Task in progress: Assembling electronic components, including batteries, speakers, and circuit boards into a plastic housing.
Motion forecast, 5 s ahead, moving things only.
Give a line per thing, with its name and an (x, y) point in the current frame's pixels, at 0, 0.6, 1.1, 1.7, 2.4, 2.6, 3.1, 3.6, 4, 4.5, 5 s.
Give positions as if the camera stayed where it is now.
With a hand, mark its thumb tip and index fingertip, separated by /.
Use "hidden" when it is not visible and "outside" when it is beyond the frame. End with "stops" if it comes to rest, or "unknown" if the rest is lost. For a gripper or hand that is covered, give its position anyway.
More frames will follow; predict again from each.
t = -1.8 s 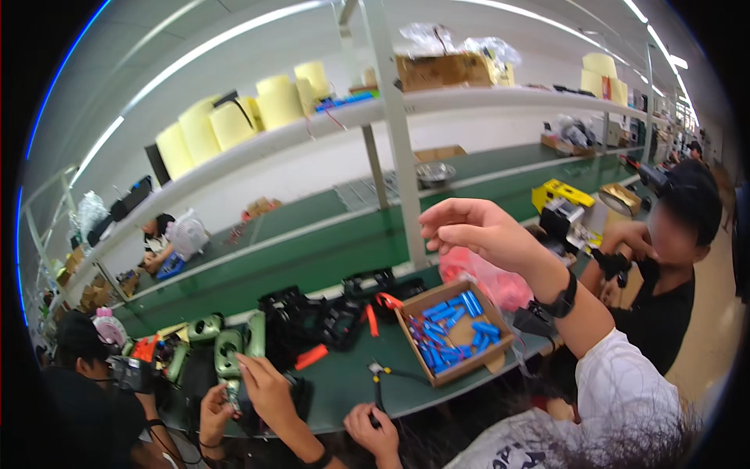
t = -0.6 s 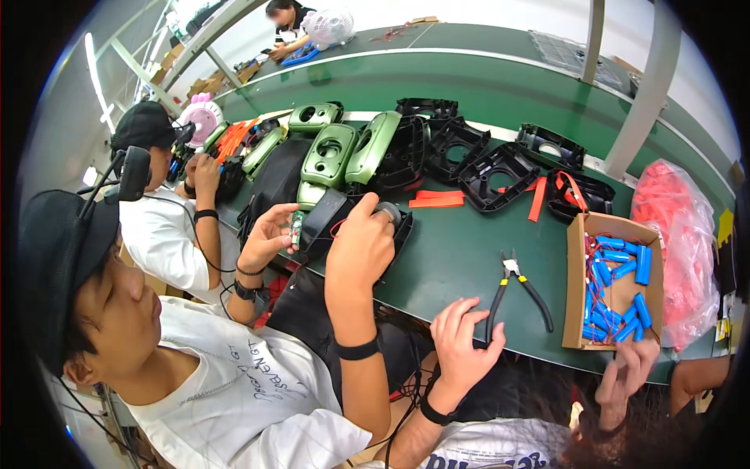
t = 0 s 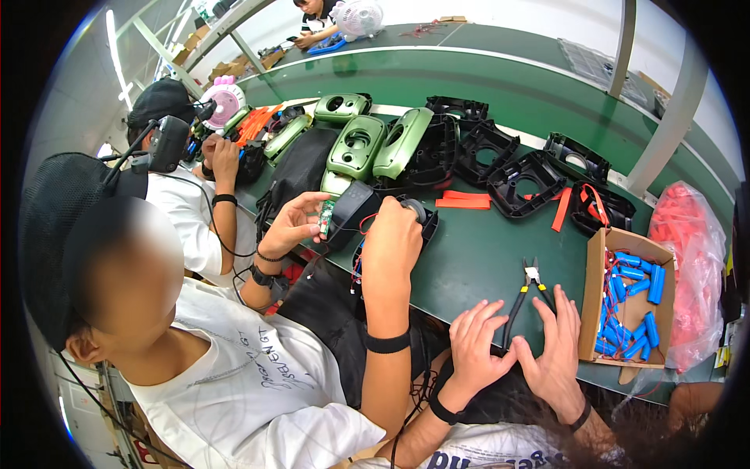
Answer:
black and yellow cutting pliers: (532, 291) (532, 291) (532, 291) (532, 291) (530, 307) (530, 310) (548, 286) stops
black plastic housing shell: (526, 185) (526, 185) (526, 185) (526, 185) (526, 185) (526, 185) (526, 185) (526, 185) (524, 180) (498, 242) (497, 283)
left hand: (516, 337)/(504, 320) (520, 356)/(516, 326) (517, 355)/(513, 327) (516, 357)/(511, 327) (506, 348)/(505, 326) (512, 330)/(514, 319) (515, 260)/(516, 232) (504, 255)/(505, 226) (507, 236)/(507, 219) (506, 321)/(504, 298) (499, 352)/(499, 333)
right hand: (520, 342)/(542, 300) (518, 344)/(537, 300) (516, 346)/(535, 302) (512, 346)/(534, 303) (521, 343)/(536, 305) (528, 348)/(541, 311) (511, 328)/(525, 299) (505, 335)/(523, 305) (510, 330)/(528, 301) (509, 345)/(524, 319) (620, 334)/(626, 322)

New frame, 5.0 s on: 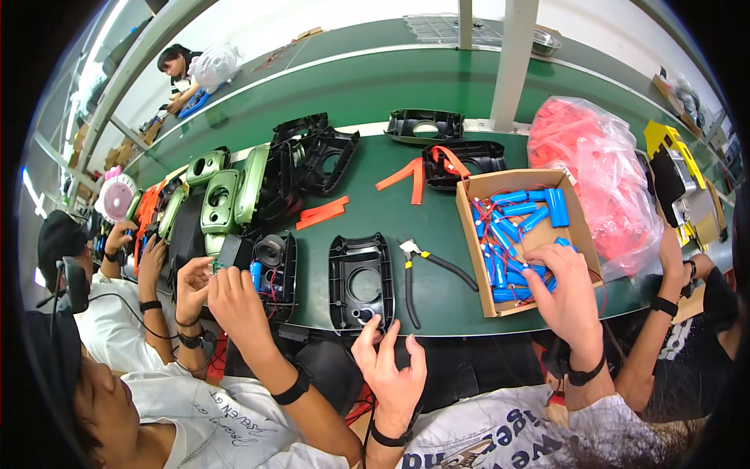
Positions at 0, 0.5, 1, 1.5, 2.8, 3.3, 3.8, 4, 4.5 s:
left hand: (407, 340)/(397, 324) (425, 339)/(418, 328) (434, 339)/(424, 324) (427, 320)/(396, 312) (417, 293)/(375, 292) stops
right hand: (528, 274)/(529, 260) (524, 281)/(526, 261) (543, 255)/(541, 233) (586, 202)/(581, 183) (534, 235)/(532, 219) (531, 237)/(530, 223) (531, 238)/(530, 224) stops

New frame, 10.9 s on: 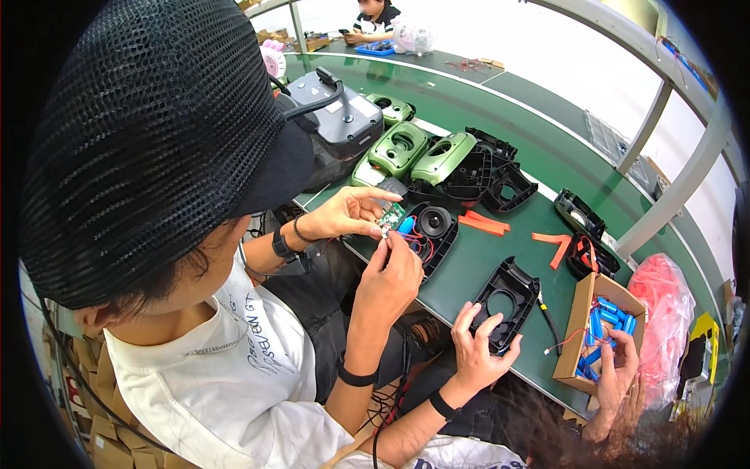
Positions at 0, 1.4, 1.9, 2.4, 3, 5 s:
black plastic housing shell: hidden (504, 305) (504, 304) (504, 304) (504, 303) (490, 288)
blue battery with wire lead: (609, 342) (610, 342) (609, 341) (609, 342) (608, 344) (560, 305)
right hand: (604, 344)/(610, 333) (604, 344)/(609, 333) (603, 344)/(608, 333) (604, 344)/(609, 333) (603, 346)/(608, 334) (537, 358)/(547, 347)

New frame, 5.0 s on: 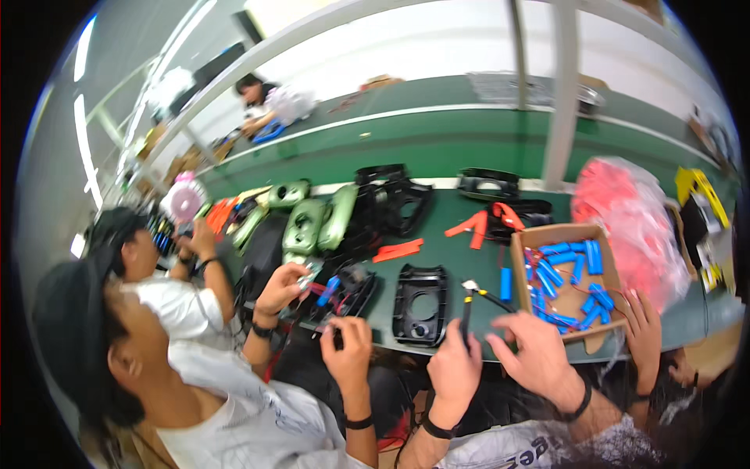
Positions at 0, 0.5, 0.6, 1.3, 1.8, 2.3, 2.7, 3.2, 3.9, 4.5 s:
black and yellow cutting pliers: (475, 301) (446, 290) (423, 294) (365, 352) (330, 319) stops
left hand: (471, 335)/(457, 321) (459, 335)/(448, 315) (448, 341)/(432, 320) (438, 348)/(427, 328) (455, 346)/(450, 329) (428, 347)/(417, 328) (480, 351)/(468, 334) (484, 333)/(481, 321) (486, 336)/(485, 330) (486, 335)/(486, 330)
right hand: (492, 340)/(497, 326) (505, 370)/(505, 370) (500, 368)/(498, 368) (478, 354)/(474, 346) (476, 355)/(474, 349) (477, 356)/(474, 351) (481, 353)/(476, 348) (489, 347)/(485, 347) stops

